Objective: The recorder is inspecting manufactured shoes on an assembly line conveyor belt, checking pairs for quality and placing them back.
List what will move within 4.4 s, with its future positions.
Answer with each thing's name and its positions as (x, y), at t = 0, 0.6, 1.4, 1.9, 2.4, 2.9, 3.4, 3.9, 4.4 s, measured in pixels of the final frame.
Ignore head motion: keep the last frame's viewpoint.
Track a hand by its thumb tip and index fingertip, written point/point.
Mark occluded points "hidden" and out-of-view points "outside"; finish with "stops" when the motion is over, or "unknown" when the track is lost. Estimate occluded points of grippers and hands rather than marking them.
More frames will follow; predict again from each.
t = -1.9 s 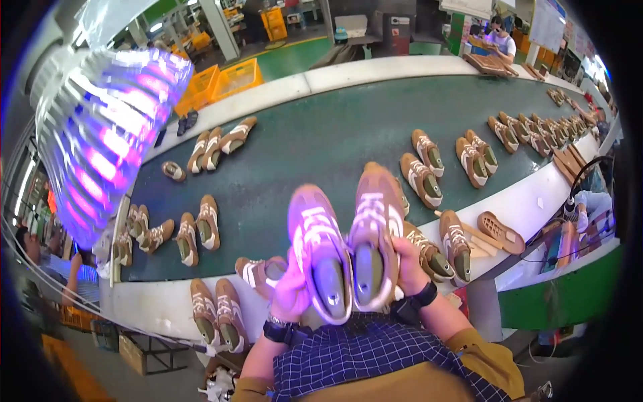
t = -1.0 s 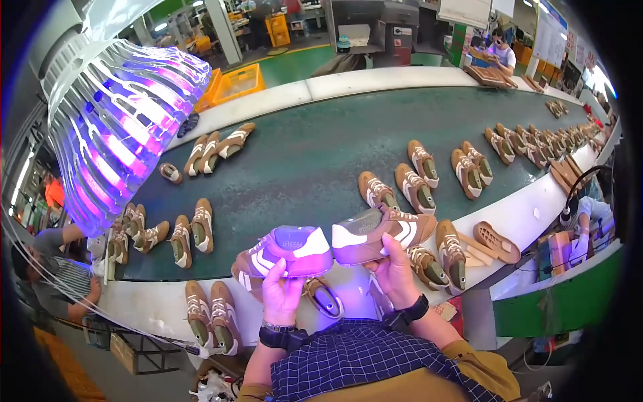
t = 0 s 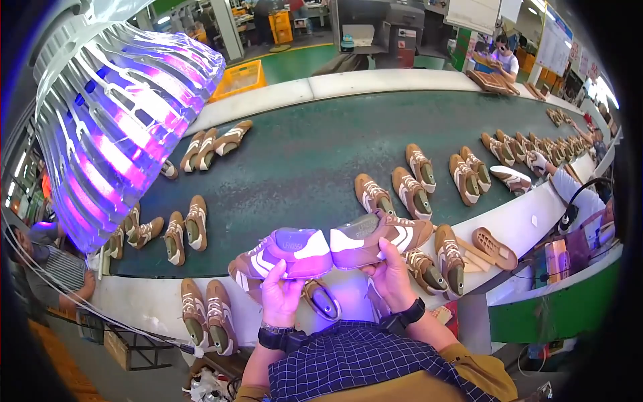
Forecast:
brown sneaker with white stripes: (286, 255) (287, 256) (287, 256) (279, 261) (267, 275) (251, 311) (255, 308) stops
brown sneaker with white stripes: (380, 240) (380, 240) (381, 240) (388, 236) (380, 247) (377, 266) (380, 268) (386, 269) (393, 257)
brown sneaker with white stripes: (243, 279) (243, 279) (243, 279) (243, 279) (243, 279) (243, 279) (248, 285) (240, 280) (231, 314)
right hand: (384, 240)/(372, 234) (384, 241)/(371, 236) (383, 242)/(371, 237) (388, 246)/(382, 234) (397, 250)/(378, 240) (394, 258)/(374, 258) (397, 264)/(379, 259) (400, 263)/(382, 260) (411, 259)/(391, 255)

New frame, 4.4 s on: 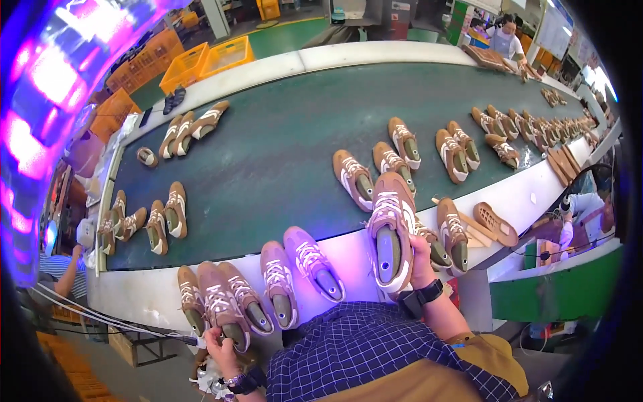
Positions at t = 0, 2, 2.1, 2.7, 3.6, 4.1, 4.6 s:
brown sneaker with white stripes: (392, 233) (365, 230) (364, 232) (398, 209) (397, 221) stops
brown sneaker with white stripes: (354, 180) (321, 258) (321, 258) (307, 236) stops
left hand: (226, 339)/(218, 334) (336, 309)/(299, 246) (334, 311)/(302, 247) (293, 247)/(297, 220) (292, 244)/(296, 227) stops
right hand: (410, 235)/(389, 231) (396, 244)/(359, 228) (394, 245)/(358, 229) (422, 216)/(402, 200) (415, 223)/(398, 215) stops

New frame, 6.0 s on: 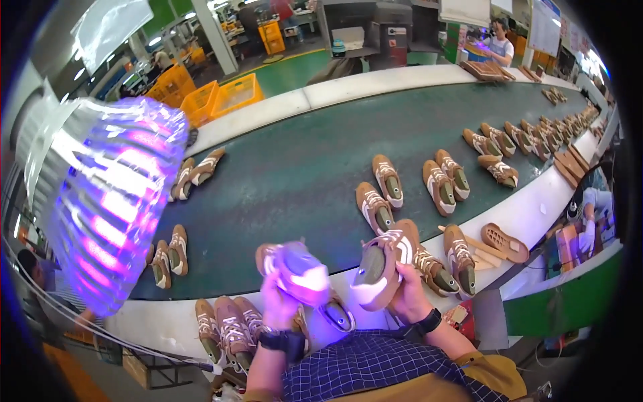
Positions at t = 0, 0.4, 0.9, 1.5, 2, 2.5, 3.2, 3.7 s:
brown sneaker with white stripes: (386, 263) (380, 281) (308, 145) stops
brown sneaker with white stripes: (293, 271) (255, 231) stops
brown sneaker with white stripes: (374, 207) (374, 207) (374, 207) (359, 212) (319, 254) (324, 272) (307, 296) (295, 282)
brown sneaker with white stripes: (387, 180) (387, 180) (387, 180) (387, 180) (382, 183) (382, 239) (353, 293) (397, 242)
left hand: (276, 268)/(285, 255) (245, 262)/(246, 260) (300, 277)/(302, 273) (328, 259)/(326, 253) (296, 277)/(327, 269) (303, 294)/(345, 277) (292, 307)/(310, 291) (274, 284)/(294, 261)
right hand: (399, 262)/(383, 253) (399, 270)/(382, 268) (336, 188)/(340, 187) (365, 230)/(361, 226) (381, 195)/(392, 187) (407, 261)/(388, 239) (368, 301)/(347, 285) (412, 247)/(392, 232)

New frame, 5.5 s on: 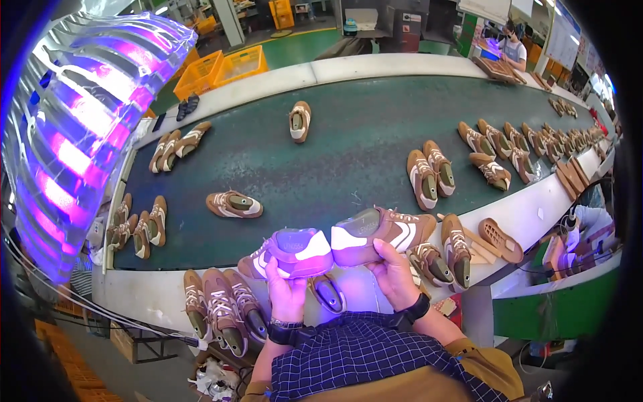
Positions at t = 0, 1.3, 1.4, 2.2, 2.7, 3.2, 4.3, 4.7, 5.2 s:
brown sneaker with white stripes: (286, 254) (344, 266) (382, 251) stops
brown sneaker with white stripes: (383, 236) (409, 257) (410, 262) (386, 253) (378, 250) (400, 236) (399, 241) (399, 241) (394, 248)
brown sneaker with white stripes: (327, 292) (327, 292) (313, 275) (317, 262) (334, 264) (303, 253) (301, 254) (295, 255) (302, 253)
left hand: (272, 255)/(283, 243) (322, 279)/(323, 268) (324, 287)/(313, 274) (311, 301)/(297, 266) (314, 271)/(329, 253) (294, 256)/(293, 237) (296, 259)/(296, 243) (296, 261)/(290, 242) (292, 256)/(291, 234)
right hand: (380, 242)/(371, 233) (417, 277)/(407, 248) (416, 283)/(407, 251) (409, 278)/(384, 251) (400, 255)/(375, 244) (412, 241)/(403, 231) (409, 246)/(397, 239) (408, 248)/(398, 241) (411, 253)/(399, 238)

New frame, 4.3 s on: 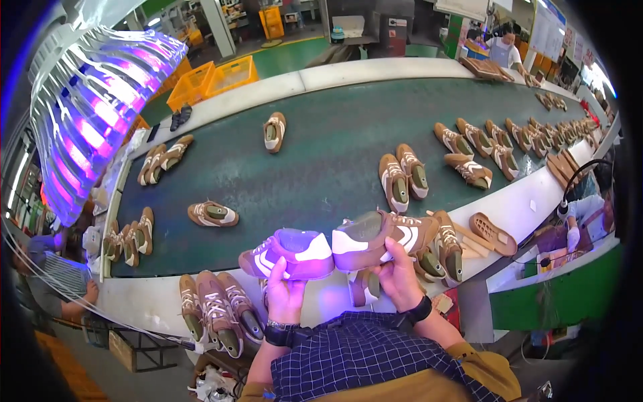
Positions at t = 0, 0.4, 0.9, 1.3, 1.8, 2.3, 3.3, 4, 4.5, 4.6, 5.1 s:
brown sneaker with white stripes: (384, 240) (384, 241) (379, 249) (370, 254) (303, 131) stops
brown sneaker with white stripes: (287, 255) (282, 257) (288, 257) (243, 188) (244, 182) stops
brown sneaker with white stripes: (393, 182) (393, 182) (393, 182) (393, 182) (393, 182) (391, 179) (316, 239) (322, 252) (315, 259) (321, 261) (304, 241)
brown sneaker with white stripes: (412, 171) (412, 171) (412, 171) (412, 171) (412, 171) (412, 171) (406, 173) (373, 224) (365, 243) (368, 251) (401, 217)
left hand: (282, 259)/(282, 245) (282, 261)/(276, 244) (278, 256)/(278, 237) (235, 209)/(242, 210) (302, 243)/(305, 242) (323, 239)/(326, 237) (298, 249)/(327, 244) (302, 270)/(338, 253) (283, 271)/(312, 249) (296, 271)/(319, 253) (287, 246)/(294, 224)
right hand: (390, 241)/(379, 236) (389, 243)/(380, 237) (393, 248)/(381, 235) (390, 233)/(372, 233) (334, 138)/(329, 146) (388, 206)/(400, 202) (408, 189)/(414, 183) (400, 259)/(384, 229) (390, 246)/(363, 235) (388, 260)/(361, 245) (409, 225)/(397, 207)

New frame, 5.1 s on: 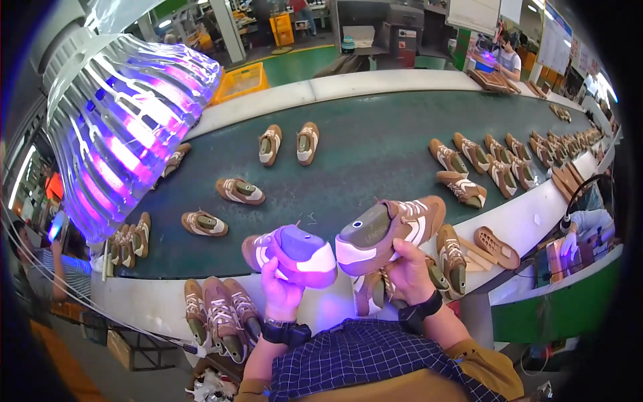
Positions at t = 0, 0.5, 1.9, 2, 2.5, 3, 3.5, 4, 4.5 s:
brown sneaker with white stripes: (224, 319) (224, 319) (224, 319) (224, 319) (224, 319) (224, 319) (230, 315) (224, 305) (323, 241)
brown sneaker with white stripes: (290, 255) (290, 259) (288, 260) (288, 260) (326, 289) (330, 287) (330, 287) (330, 287) hidden
brown sneaker with white stripes: (390, 234) (388, 241) (388, 240) (387, 241) (379, 259) (382, 259) (372, 262) (370, 259) (370, 251)
left hand: (273, 259)/(282, 238) (275, 262)/(281, 247) (281, 264)/(284, 251) (282, 264)/(284, 251) (311, 299)/(316, 291) (274, 313)/(255, 301) (250, 326)/(216, 301) (242, 326)/(206, 293) (341, 275)/(300, 223)
right hand: (397, 243)/(387, 224) (392, 244)/(386, 240) (390, 247)/(383, 239) (389, 248)/(383, 239) (393, 263)/(384, 247) (394, 261)/(384, 246) (385, 264)/(375, 250) (389, 272)/(373, 249) (386, 267)/(360, 247)

